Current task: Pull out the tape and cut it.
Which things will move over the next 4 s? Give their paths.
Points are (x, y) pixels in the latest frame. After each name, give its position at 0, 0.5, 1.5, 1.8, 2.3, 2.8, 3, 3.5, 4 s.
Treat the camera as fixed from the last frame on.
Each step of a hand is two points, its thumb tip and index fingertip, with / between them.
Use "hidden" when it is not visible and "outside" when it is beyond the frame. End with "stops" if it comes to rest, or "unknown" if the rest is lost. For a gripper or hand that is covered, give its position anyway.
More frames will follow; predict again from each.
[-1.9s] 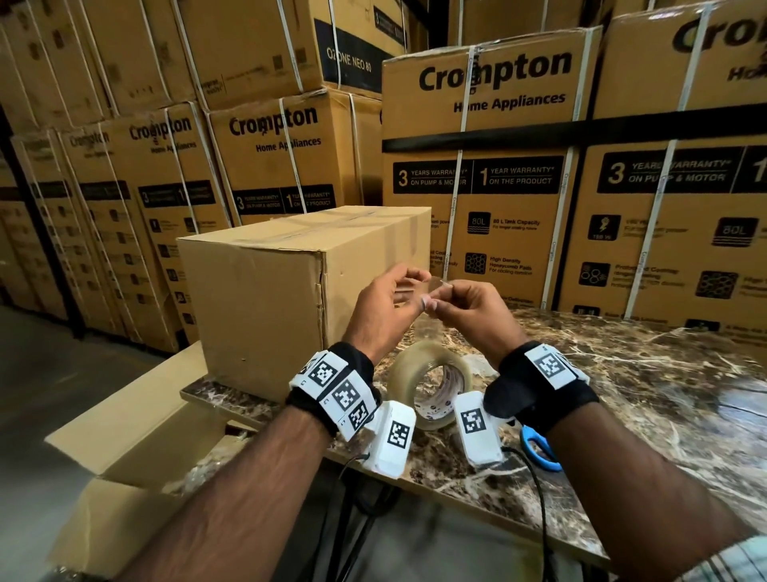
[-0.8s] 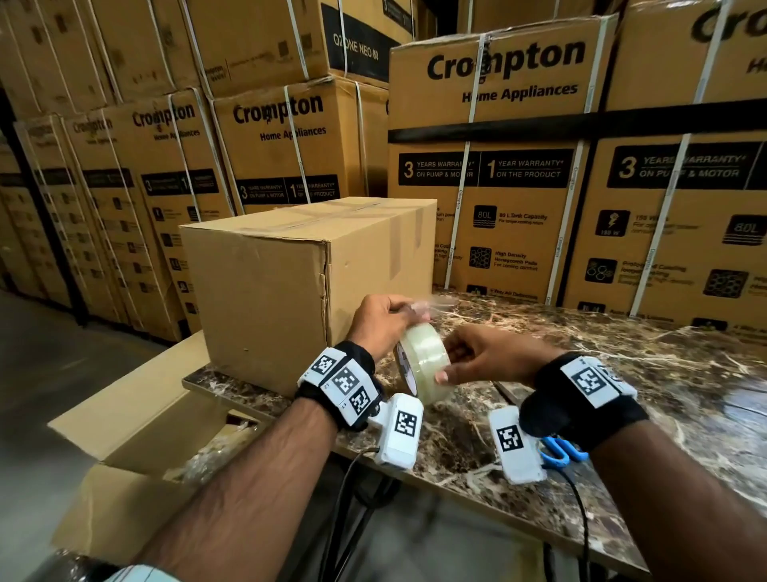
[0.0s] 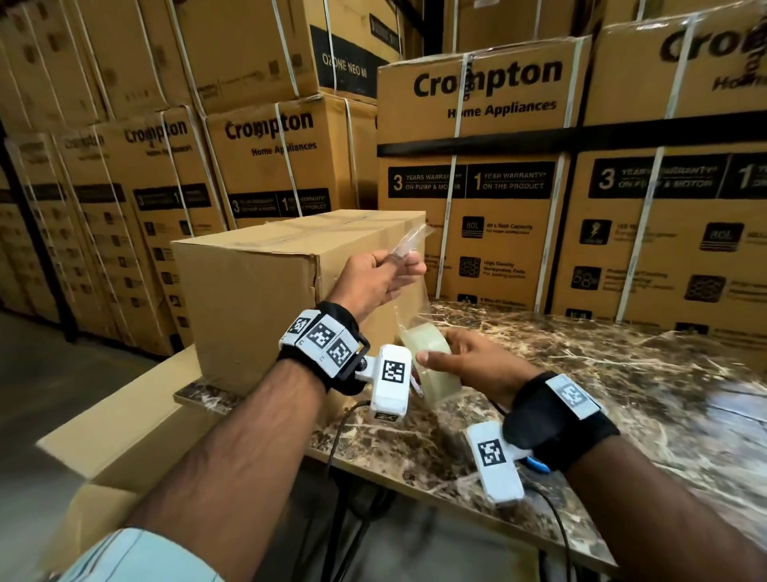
roll of clear tape: (430, 364) (427, 369) (434, 386) stops
blue-handled scissors: (536, 462) (531, 454) (524, 443) (520, 432) (496, 382) (511, 341) (528, 341) (506, 346) (495, 344)
strip of clear tape: (411, 266) (421, 279) (446, 271) (443, 263) (443, 252) (436, 244) stops
left hand: (409, 252)/(421, 261) (417, 270)/(429, 278) (444, 261)/(455, 265) (438, 258)/(452, 263) (433, 248)/(449, 254) (428, 239)/(443, 249) stops
right hand: (415, 355)/(423, 346) (409, 340)/(420, 351) (526, 452)/(543, 433) (522, 446)/(537, 428) (500, 405)/(491, 382) (483, 370)/(494, 336) (505, 372)/(498, 332) (492, 368)/(476, 340) (480, 363)/(470, 337)

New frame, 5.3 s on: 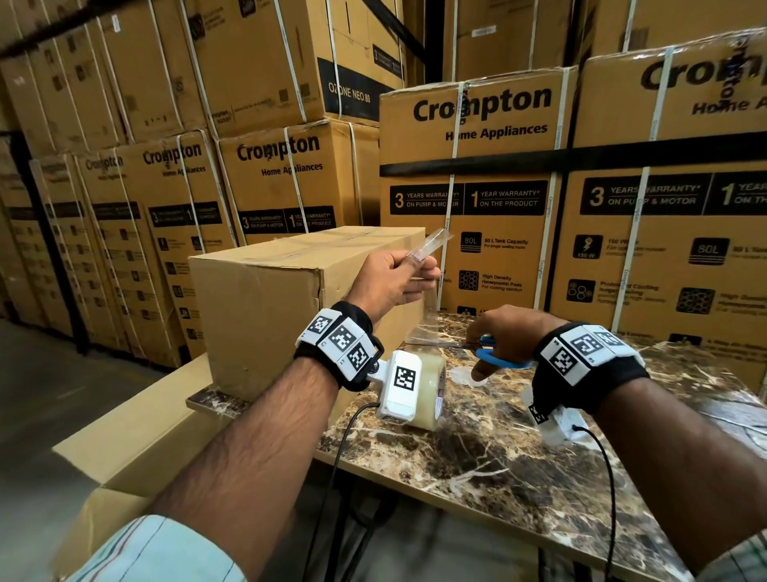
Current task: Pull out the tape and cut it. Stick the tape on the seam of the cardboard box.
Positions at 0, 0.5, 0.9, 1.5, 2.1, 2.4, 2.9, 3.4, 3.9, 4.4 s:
blue-handled scissors: (482, 349) (482, 350) (486, 355) (489, 361) (516, 427) (503, 437) stops
strip of clear tape: (427, 260) (430, 258) (426, 248) (408, 304) (402, 289) (399, 280) (390, 264) (383, 266) (391, 266) (391, 268)
left hand: (422, 252)/(436, 262) (423, 252)/(436, 261) (418, 240)/(429, 243) (428, 347)/(401, 290) (392, 313)/(401, 275) (402, 290)/(398, 266) (398, 261)/(395, 249) (391, 262)/(393, 254) (398, 265)/(401, 253) (398, 267)/(401, 256)
right hand: (470, 372)/(466, 351) (471, 376)/(469, 350) (476, 367)/(471, 353) (466, 377)/(475, 357) (516, 425)/(531, 420) (483, 377)/(490, 378) (417, 371)/(419, 349) (430, 339)/(417, 338) (426, 343)/(411, 342) (423, 345)/(411, 351)

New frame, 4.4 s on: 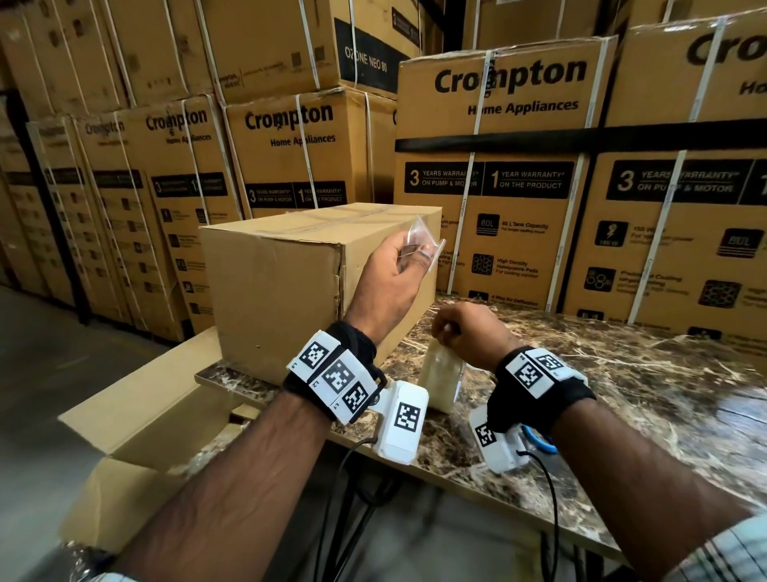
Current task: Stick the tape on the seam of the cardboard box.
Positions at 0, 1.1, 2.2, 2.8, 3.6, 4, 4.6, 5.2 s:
roll of clear tape: (442, 376) (476, 363) (476, 363) (476, 363) (476, 363) (476, 363) (476, 363) hidden
strip of clear tape: (422, 245) (405, 250) (322, 263) (312, 264) (324, 256) (329, 259) (318, 242) (330, 244)
left hand: (430, 244)/(434, 232) (410, 242)/(416, 239) (308, 241)/(333, 244) (305, 243)/(324, 245) (317, 237)/(334, 242) (321, 239)/(338, 244) (302, 223)/(308, 213) (313, 231)/(311, 212)
right hand: (444, 329)/(431, 334) (431, 346)/(421, 320) (336, 259)/(341, 240) (332, 259)/(329, 250) (353, 265)/(346, 257) (360, 269)/(352, 258) (344, 252)/(349, 258) (326, 269)/(326, 284)

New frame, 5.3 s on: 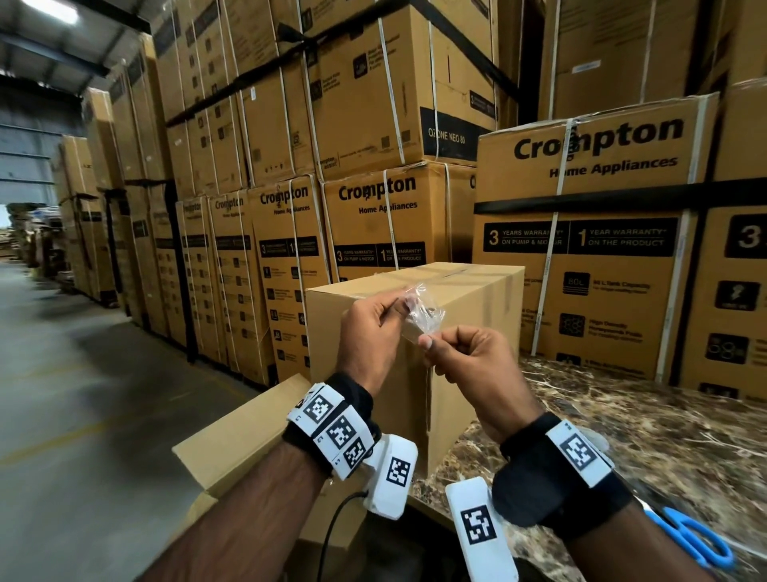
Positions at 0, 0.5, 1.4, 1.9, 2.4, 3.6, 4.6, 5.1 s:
strip of clear tape: (423, 312) (415, 318) (436, 316) (439, 316) (446, 307) (436, 319) (421, 327) (434, 291)
left hand: (408, 296)/(410, 283) (401, 300)/(414, 296) (427, 322)/(385, 258) (429, 319)/(426, 315) (442, 310)/(433, 310) (419, 299)/(415, 305) (380, 288)/(378, 292) (387, 275)/(379, 268)
right hand: (425, 338)/(426, 351) (428, 336)/(430, 352) (450, 334)/(454, 352) (447, 332)/(443, 337) (438, 325)/(478, 288) (456, 323)/(458, 329) (458, 328)/(463, 344) (477, 301)/(468, 309)

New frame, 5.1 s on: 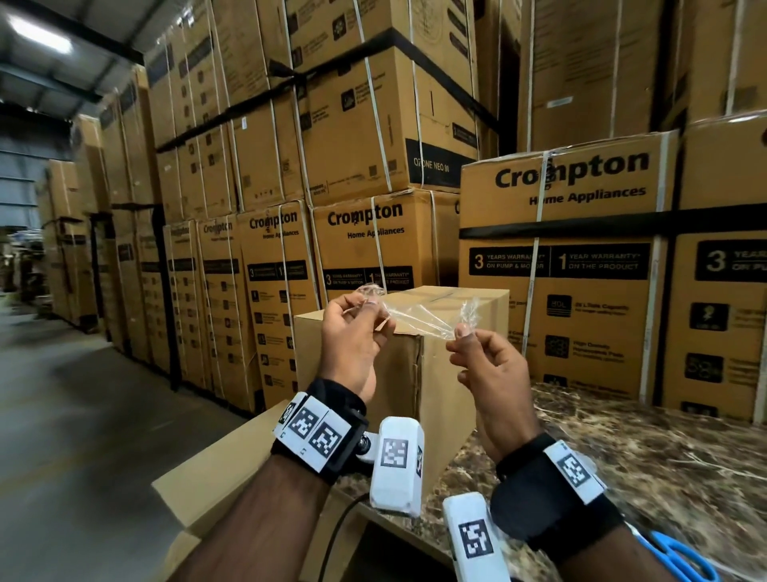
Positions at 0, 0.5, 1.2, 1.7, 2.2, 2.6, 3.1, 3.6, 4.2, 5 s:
strip of clear tape: (421, 319) (407, 329) (416, 353) (411, 359) (409, 357) (405, 362) (394, 372) (413, 398) (423, 401) (422, 401)
left hand: (374, 303)/(366, 297) (374, 295)/(364, 291) (380, 298)/(376, 302) (379, 300)/(378, 295) (376, 288)/(381, 294) (378, 287)/(383, 292) (382, 285)/(388, 290) (412, 308)/(419, 311) (420, 337)/(425, 346) (407, 345)/(413, 351)
right hand: (462, 329)/(453, 336) (468, 368)/(456, 375) (448, 396)/(448, 386) (448, 403)/(451, 394) (439, 406)/(435, 401) (425, 425)/(423, 426) (412, 421)/(443, 393) (418, 349)/(410, 351) (431, 343)/(426, 347) (434, 355)/(429, 361)

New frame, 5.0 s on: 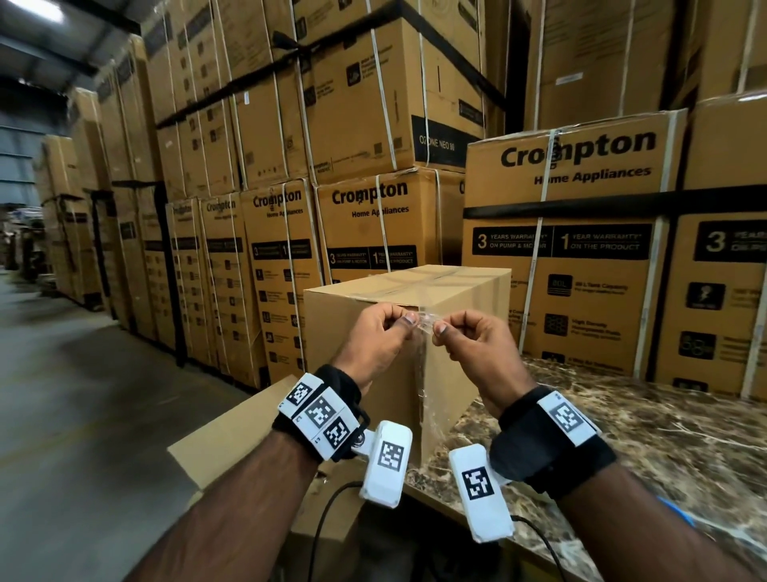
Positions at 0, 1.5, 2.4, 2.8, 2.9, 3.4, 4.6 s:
strip of clear tape: (428, 366) (431, 354) (419, 386) (422, 381) (423, 380) (418, 378) (419, 374)
left hand: (414, 315)/(420, 321) (441, 348)/(428, 315) (417, 423)/(414, 416) (422, 412)/(417, 414) (423, 411)/(418, 413) (419, 412)/(414, 411) (417, 409)/(414, 411)
right hand: (440, 324)/(435, 330) (441, 290)/(436, 293) (423, 338)/(422, 335) (432, 317)/(426, 315) (432, 318)/(428, 316) (415, 325)/(420, 322) (412, 313)/(421, 312)

